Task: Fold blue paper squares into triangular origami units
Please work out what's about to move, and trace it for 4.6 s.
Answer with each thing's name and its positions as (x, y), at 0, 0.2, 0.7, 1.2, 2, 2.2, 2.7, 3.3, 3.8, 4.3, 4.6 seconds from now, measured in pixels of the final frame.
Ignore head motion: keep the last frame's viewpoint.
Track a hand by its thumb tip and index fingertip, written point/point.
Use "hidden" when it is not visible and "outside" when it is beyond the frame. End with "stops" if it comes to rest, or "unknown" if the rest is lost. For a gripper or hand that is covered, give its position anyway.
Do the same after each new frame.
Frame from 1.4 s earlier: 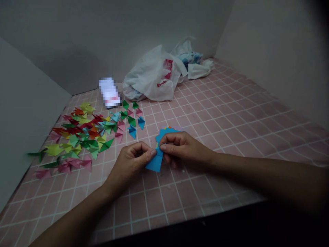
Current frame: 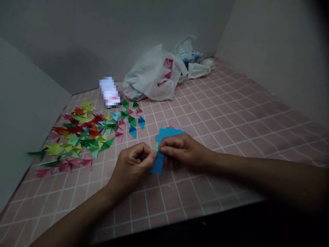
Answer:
blue folded origami paper: (158, 163) (158, 163) (157, 157) (159, 152) (160, 156) (160, 160) (161, 159) (159, 157) (158, 155) (159, 155) (159, 159)
left hand: (156, 153)/(153, 162) (157, 152)/(151, 162) (152, 148)/(153, 143) (157, 153)/(151, 157) (157, 153)/(153, 157) (158, 156)/(153, 160) (159, 155)/(153, 158) (153, 148)/(156, 157) (154, 148)/(152, 160) (157, 152)/(156, 154) (157, 153)/(153, 158)
right hand: (157, 151)/(166, 159) (157, 150)/(168, 159) (159, 143)/(168, 152) (158, 151)/(165, 153) (164, 153)/(160, 152) (163, 154)/(162, 153) (165, 155)/(163, 151) (166, 153)/(162, 157) (163, 152)/(157, 150) (164, 149)/(163, 155) (163, 152)/(157, 154)

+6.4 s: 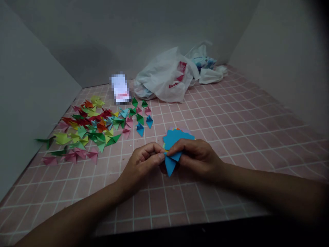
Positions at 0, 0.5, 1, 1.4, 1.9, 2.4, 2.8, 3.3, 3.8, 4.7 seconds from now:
blue folded origami paper: (171, 162) (168, 157) (167, 158) (167, 159) (167, 158) (169, 161) (170, 162) (166, 156) (165, 156) (168, 152)
left hand: (167, 154)/(167, 160) (164, 151)/(161, 158) (163, 149)/(161, 156) (166, 149)/(163, 158) (166, 149)/(162, 159) (169, 152)/(166, 161) (172, 154)/(167, 163) (166, 146)/(161, 159) (164, 144)/(158, 158) (169, 156)/(166, 152)
right hand: (176, 156)/(170, 160) (174, 156)/(169, 151) (174, 152)/(172, 152) (175, 154)/(172, 154) (169, 146)/(170, 152) (168, 150)/(182, 161) (168, 151)/(184, 162) (171, 141)/(176, 156) (166, 150)/(175, 158) (169, 146)/(175, 155)

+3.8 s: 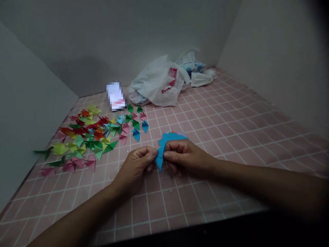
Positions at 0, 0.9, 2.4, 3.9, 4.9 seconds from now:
left hand: (158, 148)/(154, 162) (164, 159)/(162, 155) (162, 154)/(160, 159) (161, 153)/(156, 159) (159, 152)/(155, 159)
right hand: (161, 154)/(169, 161) (163, 150)/(169, 158) (161, 154)/(168, 163) (162, 146)/(169, 161) (157, 159)/(167, 165)

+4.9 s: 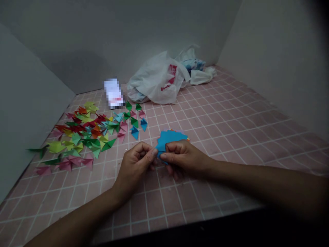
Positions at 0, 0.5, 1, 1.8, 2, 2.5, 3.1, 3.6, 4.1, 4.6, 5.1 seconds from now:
blue folded origami paper: (161, 152) (161, 152) (160, 151) (164, 159) (165, 159) (164, 158) (161, 156) (162, 155) (161, 161) (159, 153) (162, 150)
right hand: (156, 157)/(166, 163) (156, 157)/(166, 164) (156, 155)/(162, 160) (161, 151)/(167, 156) (162, 149)/(170, 160) (167, 139)/(168, 154) (162, 145)/(167, 156) (161, 147)/(167, 154) (159, 151)/(165, 157) (158, 152)/(164, 156) (156, 155)/(167, 162)

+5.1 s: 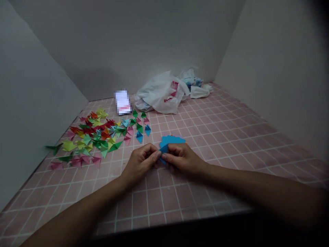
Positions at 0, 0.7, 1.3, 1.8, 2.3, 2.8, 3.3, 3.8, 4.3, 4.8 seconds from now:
blue folded origami paper: (164, 152) (162, 154) (162, 154) (163, 153) (165, 153) (163, 155) (165, 158) (166, 155) (165, 161) (171, 162)
left hand: (162, 153)/(158, 158) (162, 149)/(158, 159) (161, 148)/(158, 159) (161, 148)/(157, 159) (165, 156)/(164, 153) (160, 161)/(161, 151) (160, 162)/(165, 158) (163, 157)/(162, 152) (162, 152)/(162, 159) (165, 157)/(164, 161)
right hand: (159, 156)/(168, 162) (163, 153)/(164, 160) (161, 158)/(165, 161) (162, 157)/(162, 160) (166, 158)/(173, 163) (169, 157)/(172, 165) (173, 156)/(169, 162) (169, 156)/(165, 157) (168, 160)/(163, 162) (168, 160)/(165, 162)

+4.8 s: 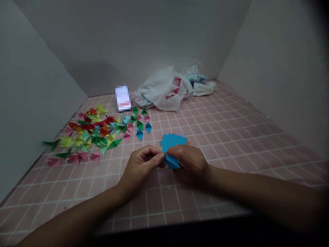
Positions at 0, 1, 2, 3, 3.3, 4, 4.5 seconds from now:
blue folded origami paper: (172, 161) (171, 159) (166, 151) (167, 148) stops
right hand: (169, 159)/(166, 162) (169, 155)/(168, 160) (167, 148)/(170, 146) (168, 144)/(171, 143) (167, 145)/(171, 143) (166, 152)/(167, 154) (166, 152)/(165, 154)

